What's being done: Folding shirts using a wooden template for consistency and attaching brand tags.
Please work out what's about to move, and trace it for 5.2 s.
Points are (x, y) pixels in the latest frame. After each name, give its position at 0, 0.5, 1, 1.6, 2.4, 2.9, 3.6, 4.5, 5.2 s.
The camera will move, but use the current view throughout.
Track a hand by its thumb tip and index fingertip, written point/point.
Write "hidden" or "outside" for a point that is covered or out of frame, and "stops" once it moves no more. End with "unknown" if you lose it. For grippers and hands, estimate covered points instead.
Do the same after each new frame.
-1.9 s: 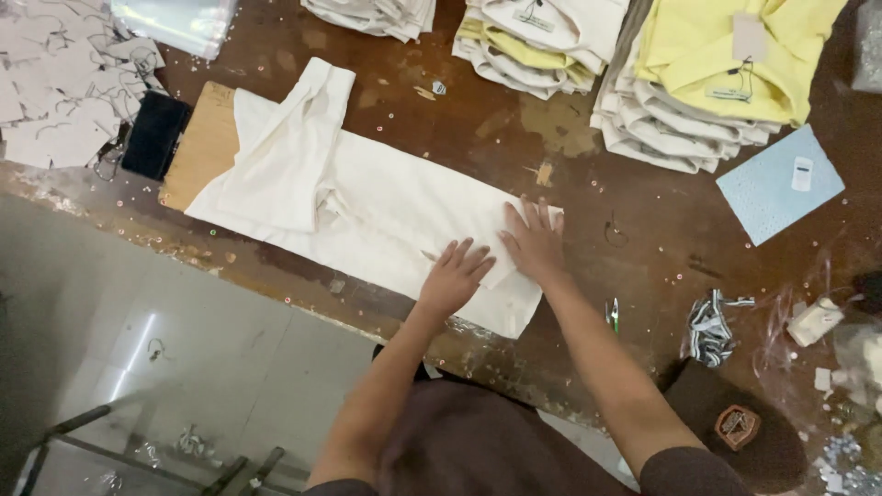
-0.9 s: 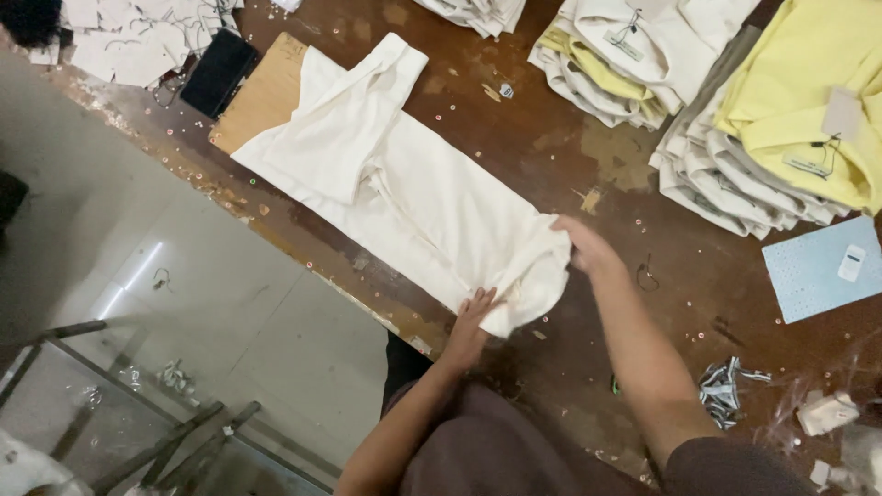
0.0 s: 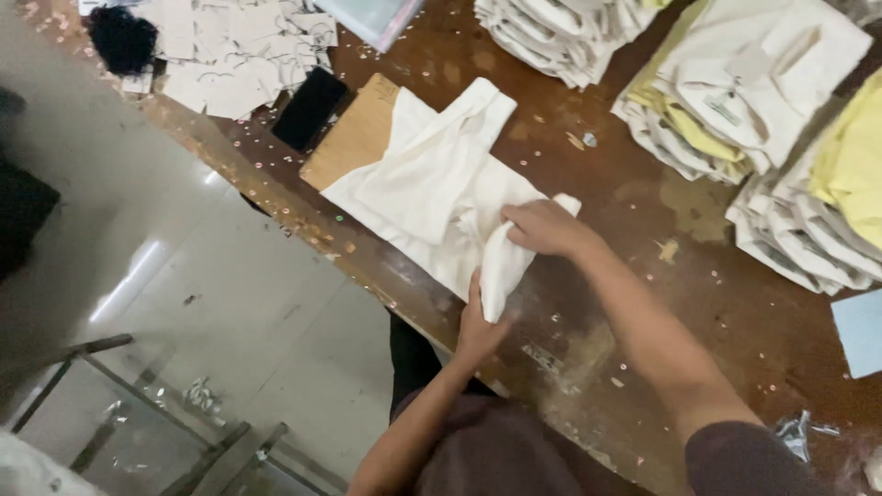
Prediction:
cream collared shirt: (441, 200) (384, 175) (378, 144) (419, 224) (425, 218) (395, 145) (393, 114) (366, 101) (407, 126)
wooden folding board: (353, 134) (353, 134) (405, 172) (448, 310) (590, 285) stops
paper brand tag with string: hidden hidden hidden hidden hidden hidden (259, 12) (328, 127) (488, 258)
left hand: (517, 316)/(474, 272) (322, 189)/(322, 197) (324, 225)/(317, 237) (402, 296)/(402, 294) (404, 279)/(402, 292) (338, 182)/(331, 185) (291, 37)/(281, 29) (307, 99)/(317, 68) (395, 214)/(404, 191)
right hand: (514, 232)/(501, 226) (374, 109)/(362, 89) (427, 124)/(434, 89) (488, 257)/(486, 251) (609, 311)/(646, 307) (364, 197)/(381, 169) (359, 166)/(382, 144) (359, 155)/(377, 140) (456, 261)/(461, 253)

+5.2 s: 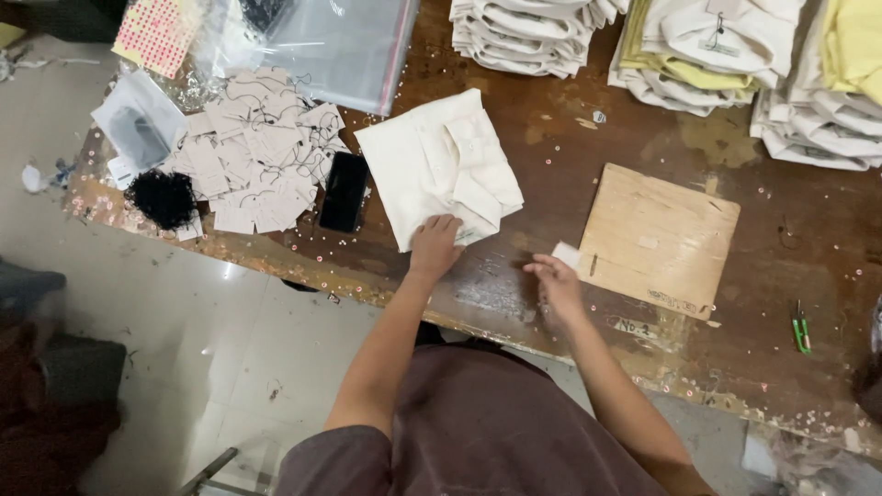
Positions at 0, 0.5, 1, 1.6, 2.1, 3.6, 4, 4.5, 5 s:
cream collared shirt: (441, 168) (454, 209) stops
paper brand tag with string: (565, 256) (536, 285) (525, 293) (528, 293) (509, 287) (500, 264) stops
left hand: (460, 249)/(459, 225) (477, 278)/(484, 264) (480, 275)/(487, 267) (482, 271)/(484, 267) (458, 245)/(459, 237) (490, 268)/(501, 248) stops
right hand: (538, 270)/(537, 261) (494, 280)/(489, 280) (487, 283)/(482, 276) (490, 290)/(488, 274) (510, 289)/(505, 286) (494, 273)/(493, 270) stops

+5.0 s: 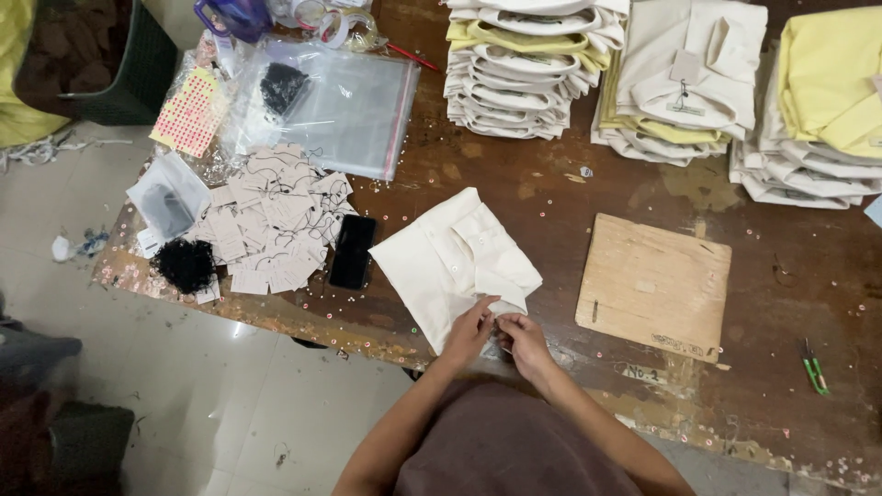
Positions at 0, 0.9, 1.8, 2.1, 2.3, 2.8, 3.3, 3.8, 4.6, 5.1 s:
cream collared shirt: (458, 269) (458, 268) (453, 225) (481, 255) (572, 246) (714, 34) (694, 69) stops
paper brand tag with string: (503, 311) (497, 316) (468, 244) (493, 268) (585, 249) (753, 45) hidden hidden hidden hidden
left hand: (492, 316)/(499, 298) (495, 319)/(493, 301) (439, 278)/(410, 280) (478, 268)/(439, 261) (577, 243)/(545, 227) (701, 39)/(651, 34) (531, 271)/(524, 256) outside outside outside
right hand: (497, 321)/(497, 318) (504, 324)/(508, 322) (494, 219)/(524, 206) (515, 248)/(531, 240) (606, 238)/(620, 225) (770, 35)/(805, 26) (540, 281)/(536, 260) outside outside outside

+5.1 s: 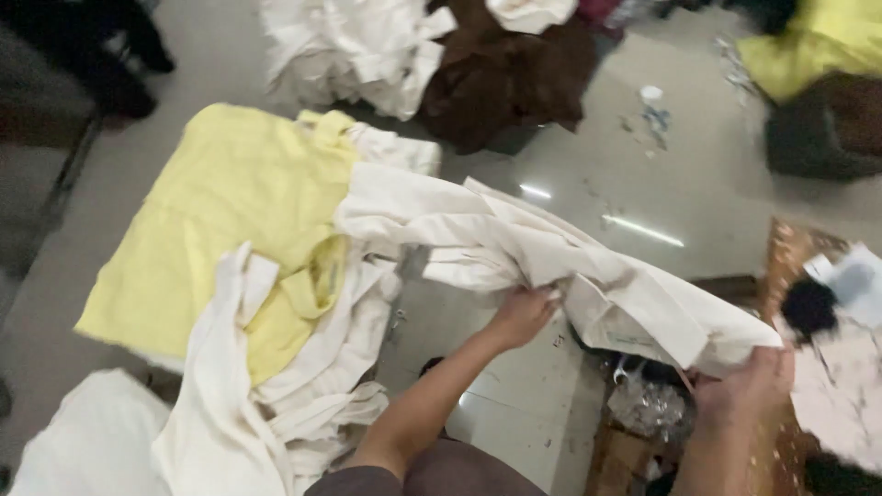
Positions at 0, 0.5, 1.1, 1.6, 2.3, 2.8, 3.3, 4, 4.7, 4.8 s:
cream collared shirt: (551, 262) outside outside outside outside outside outside outside outside outside
left hand: (552, 306)/(554, 298) outside outside outside outside outside outside outside outside outside
right hand: (752, 346)/(753, 339) outside outside outside outside outside outside outside outside outside

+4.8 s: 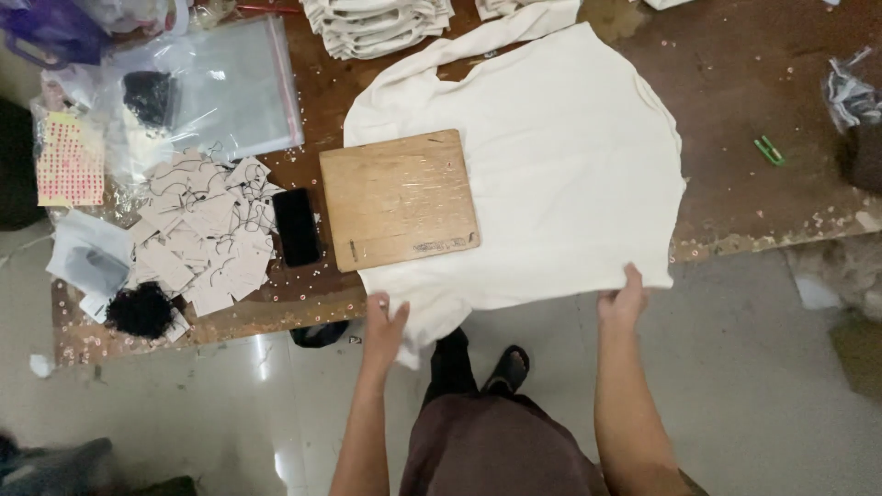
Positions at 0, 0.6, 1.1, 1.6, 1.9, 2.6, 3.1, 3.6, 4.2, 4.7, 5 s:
cream collared shirt: (517, 179) (507, 130) (510, 114) (520, 104) (526, 102) (516, 154) (496, 137) (494, 163) (504, 160) (517, 174) (514, 179)
left hand: (404, 302)/(388, 299) (373, 293)/(357, 296) (394, 155)/(403, 156) (415, 197)/(411, 192) (395, 84)/(366, 66) (404, 188)/(399, 178) (388, 195)/(389, 190) (404, 188)/(393, 179) (481, 186)/(463, 169) (643, 162)/(650, 145) (700, 207)/(670, 175)
right hand: (630, 259)/(633, 266) (600, 195)/(624, 188) (476, 124)/(480, 116) (609, 118)/(620, 119) (571, 29)/(578, 11) (571, 76)/(585, 73) (458, 196)/(468, 181) (410, 146)/(412, 133) (560, 119)/(561, 100) (642, 120)/(630, 103) (659, 117)/(652, 92)

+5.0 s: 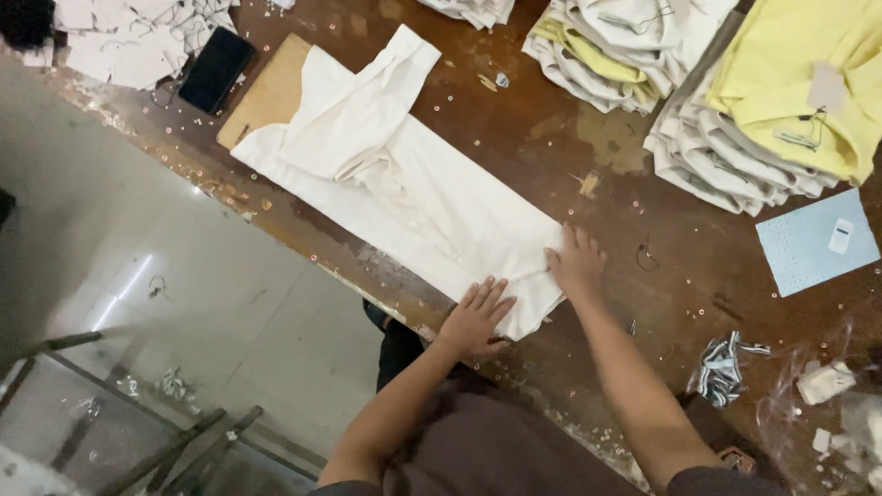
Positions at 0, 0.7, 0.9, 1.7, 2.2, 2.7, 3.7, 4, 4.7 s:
cream collared shirt: (407, 193) (378, 182) (375, 179) (279, 111) (289, 148) (320, 168) (307, 130) (270, 71) (274, 68)
wooden folding board: (269, 91) (269, 91) (269, 91) (269, 91) (389, 240) (558, 210) stops
left hand: (508, 343)/(515, 299) (430, 284)/(429, 285) (473, 325)/(465, 283) (197, 129)/(198, 144) (234, 218)/(234, 231) (308, 244)/(299, 241) (273, 188)/(276, 198) (183, 88)/(185, 97) outside
right hand: (549, 249)/(566, 225) (505, 264)/(486, 240) (495, 254)/(486, 241) (299, 70)/(325, 55) (345, 103)/(344, 98) (403, 242)/(408, 243) (282, 185)/(291, 156) (242, 127)/(257, 101) (250, 122)/(259, 93)

